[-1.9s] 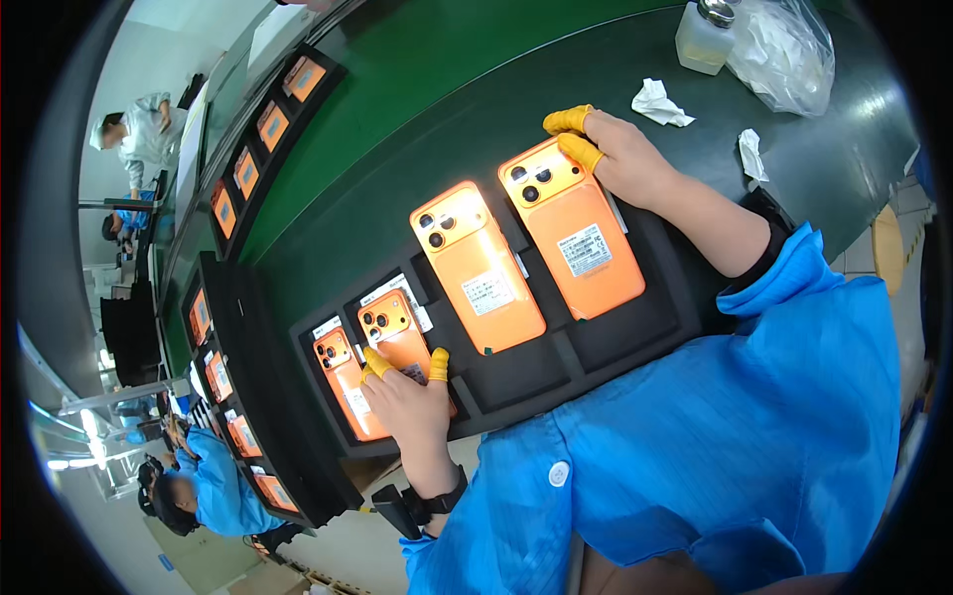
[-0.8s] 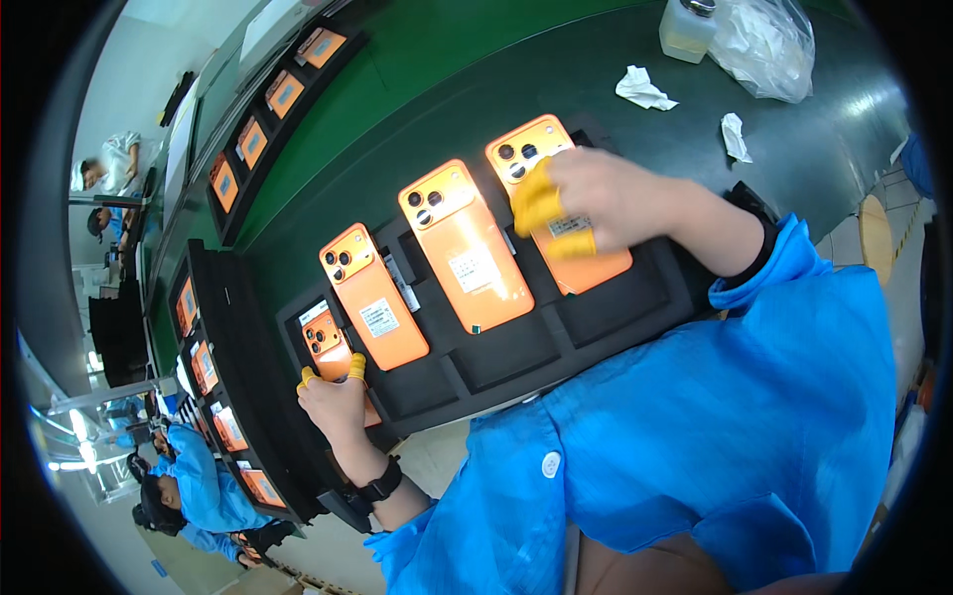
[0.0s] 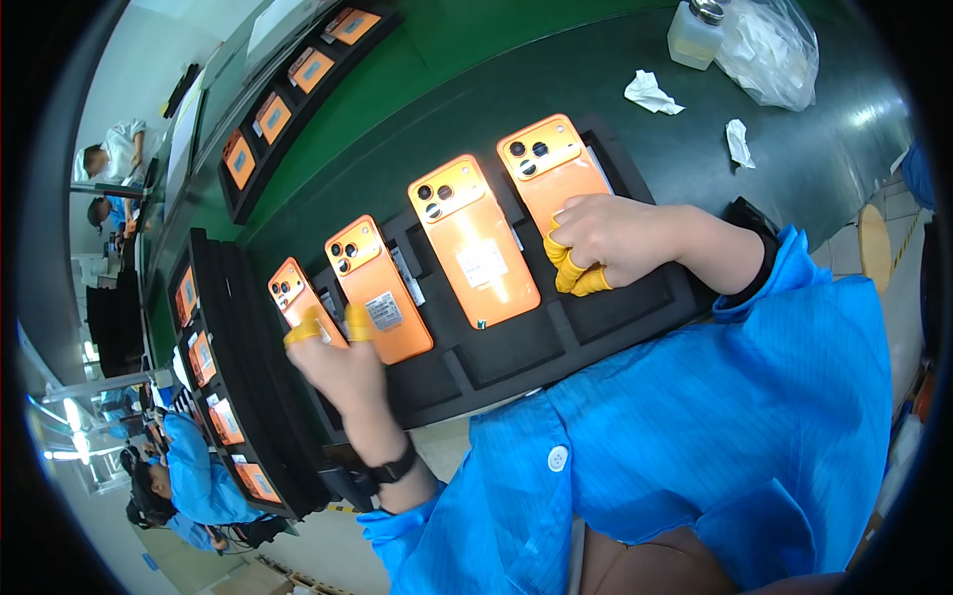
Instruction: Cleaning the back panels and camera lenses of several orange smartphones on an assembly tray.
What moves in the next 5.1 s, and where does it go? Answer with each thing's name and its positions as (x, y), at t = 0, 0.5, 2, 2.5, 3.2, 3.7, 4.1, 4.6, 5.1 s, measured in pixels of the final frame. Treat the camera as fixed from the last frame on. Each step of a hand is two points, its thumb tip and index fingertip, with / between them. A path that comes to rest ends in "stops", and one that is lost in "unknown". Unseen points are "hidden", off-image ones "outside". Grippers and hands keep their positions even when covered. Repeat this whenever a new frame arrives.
left hand: (357, 306)/(318, 312) (585, 361)/(571, 308) (494, 396)/(484, 374) (505, 397)/(500, 372) (504, 402)/(497, 374) (512, 397)/(500, 382) (507, 401)/(502, 373) (488, 398)/(483, 368) (482, 381)/(466, 360)
right hand: (585, 293)/(576, 285) (564, 241)/(556, 237) (505, 315)/(489, 313) (482, 303)/(469, 284) (489, 317)/(478, 306) (475, 279)/(454, 265) (491, 321)/(477, 308) (490, 318)/(470, 310) (488, 321)/(467, 306)

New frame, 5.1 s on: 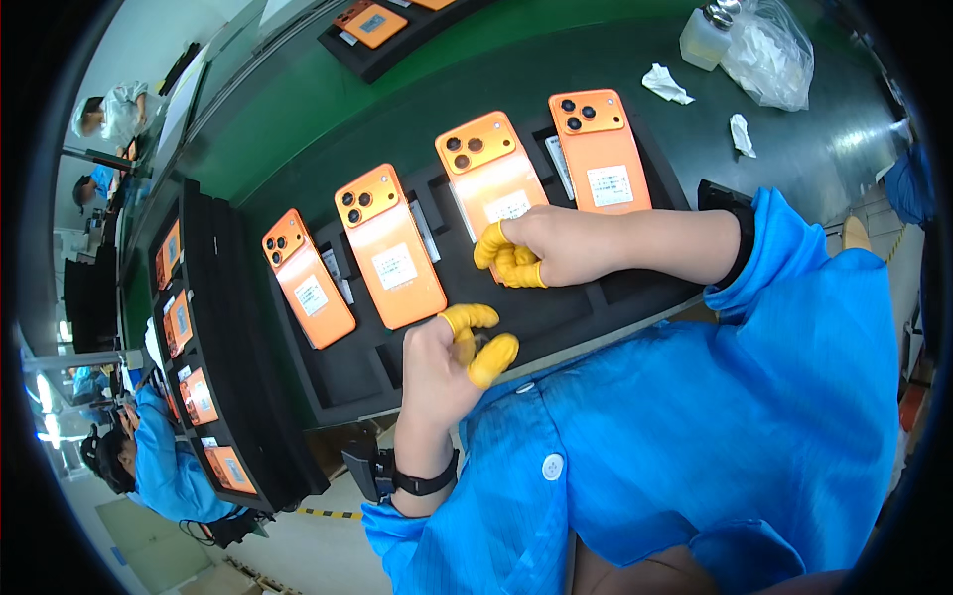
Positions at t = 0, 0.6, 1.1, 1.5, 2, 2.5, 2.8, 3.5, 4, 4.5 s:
left hand: (505, 339)/(485, 319) (487, 299)/(485, 295) (471, 307)/(470, 300) (473, 300)/(468, 298) (475, 300)/(471, 298) (476, 301)/(468, 301) (476, 301)/(468, 301) (473, 296)/(471, 294) (465, 285)/(470, 280) (467, 295)/(466, 292)
right hand: (512, 277)/(490, 262) (519, 259)/(493, 241) (543, 282)/(539, 279) (544, 291)/(538, 287) (535, 281)/(530, 275) (540, 278)/(536, 275) (541, 272)/(539, 272) (532, 271)/(519, 252) (516, 274)/(504, 257) (505, 279)/(506, 267)

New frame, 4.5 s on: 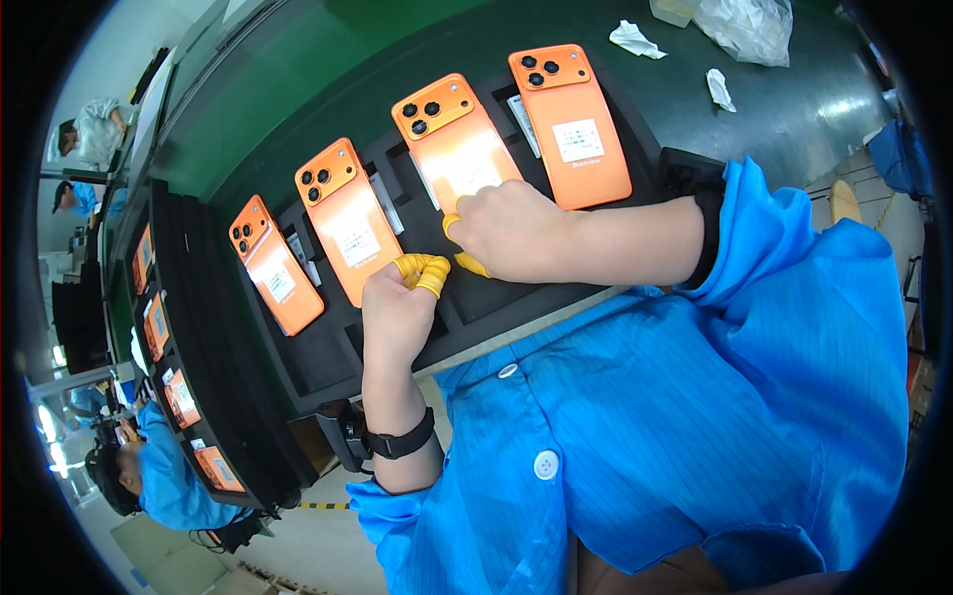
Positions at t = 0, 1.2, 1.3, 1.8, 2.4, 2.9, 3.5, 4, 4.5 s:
left hand: (437, 268)/(437, 265) (452, 270)/(447, 265) (451, 268)/(446, 264) (491, 257)/(478, 246) (496, 254)/(477, 240) (493, 271)/(482, 258) (435, 283)/(430, 264) (454, 312)/(448, 312) (458, 312)/(450, 275)
right hand: (476, 249)/(477, 236) (488, 232)/(495, 217) (486, 240)/(493, 218) (519, 233)/(527, 214) (523, 245)/(539, 233) (523, 242)/(535, 227) (561, 242)/(561, 209) (554, 230)/(566, 205) (554, 233)/(552, 217)

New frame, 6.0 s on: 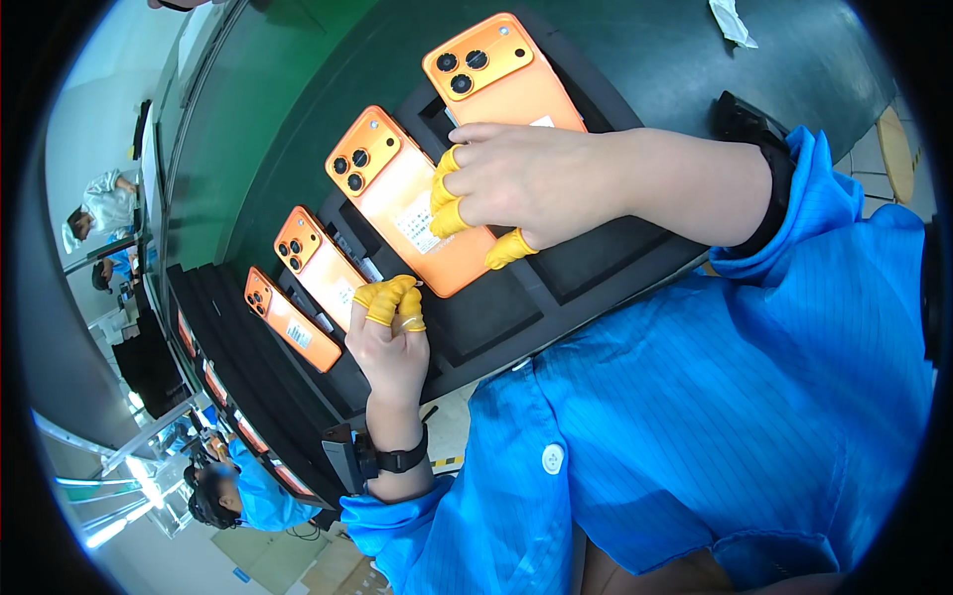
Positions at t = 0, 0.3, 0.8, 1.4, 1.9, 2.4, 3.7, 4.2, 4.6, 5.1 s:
clear protective film: hidden hidden hidden (635, 220) (764, 199) hidden hidden hidden (729, 183) (729, 183)
small green sticker tab: (418, 283) (430, 298) (465, 233) (516, 144) (567, 163) (607, 181) (630, 202) hidden hidden hidden
left hand: (415, 292)/(409, 284) (425, 311)/(417, 302) (453, 362)/(434, 335) (522, 253)/(532, 184) (635, 183)/(651, 176) (620, 216)/(637, 198) (669, 241)/(674, 221) (667, 230)/(669, 208) (660, 269)/(661, 238) (596, 306)/(596, 280)
right hand: (502, 251)/(500, 223) (499, 220)/(486, 216) (453, 330)/(426, 314) (711, 227)/(693, 204) (796, 232)/(796, 225) (779, 204)/(781, 201) (766, 230)/(778, 191) (750, 244)/(756, 238) (814, 180)/(819, 171) (807, 195)/(822, 176)

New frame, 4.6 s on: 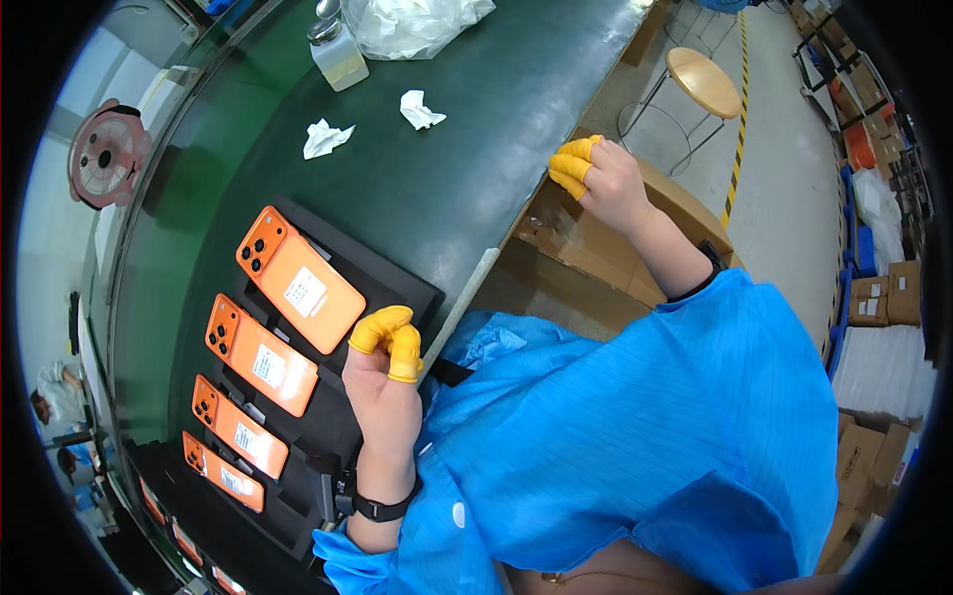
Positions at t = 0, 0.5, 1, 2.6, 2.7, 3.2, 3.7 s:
left hand: (403, 330)/(401, 309) (383, 380)/(379, 361) (376, 426)/(374, 411) (501, 320)/(490, 301) (513, 256)/(505, 231) (521, 183)/(519, 164) (526, 182)/(517, 172)
right hand: (560, 175)/(556, 164) (572, 191)/(575, 165) (590, 166)/(580, 163) (565, 183)/(562, 140) (571, 181)/(560, 143) (567, 179)/(553, 150) (593, 184)/(587, 155)

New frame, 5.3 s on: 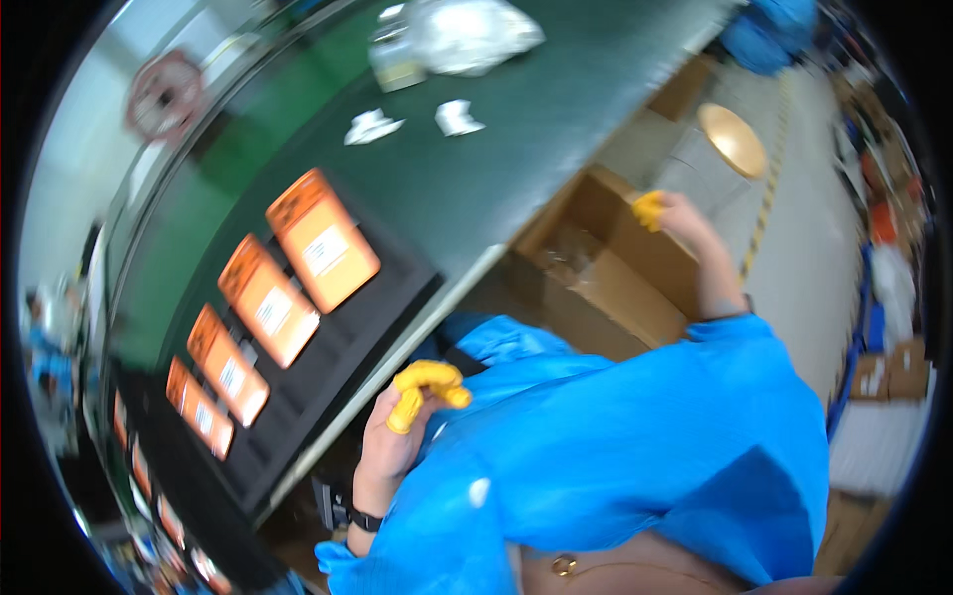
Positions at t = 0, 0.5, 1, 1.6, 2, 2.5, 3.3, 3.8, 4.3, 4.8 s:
left hand: (405, 398)/(447, 376) (280, 520)/(307, 430) outside/(223, 543) outside outside outside outside outside outside (197, 569)/(195, 565)
right hand: (645, 213)/(641, 206) (334, 453)/(311, 442) (265, 558)/(259, 548) outside outside unknown

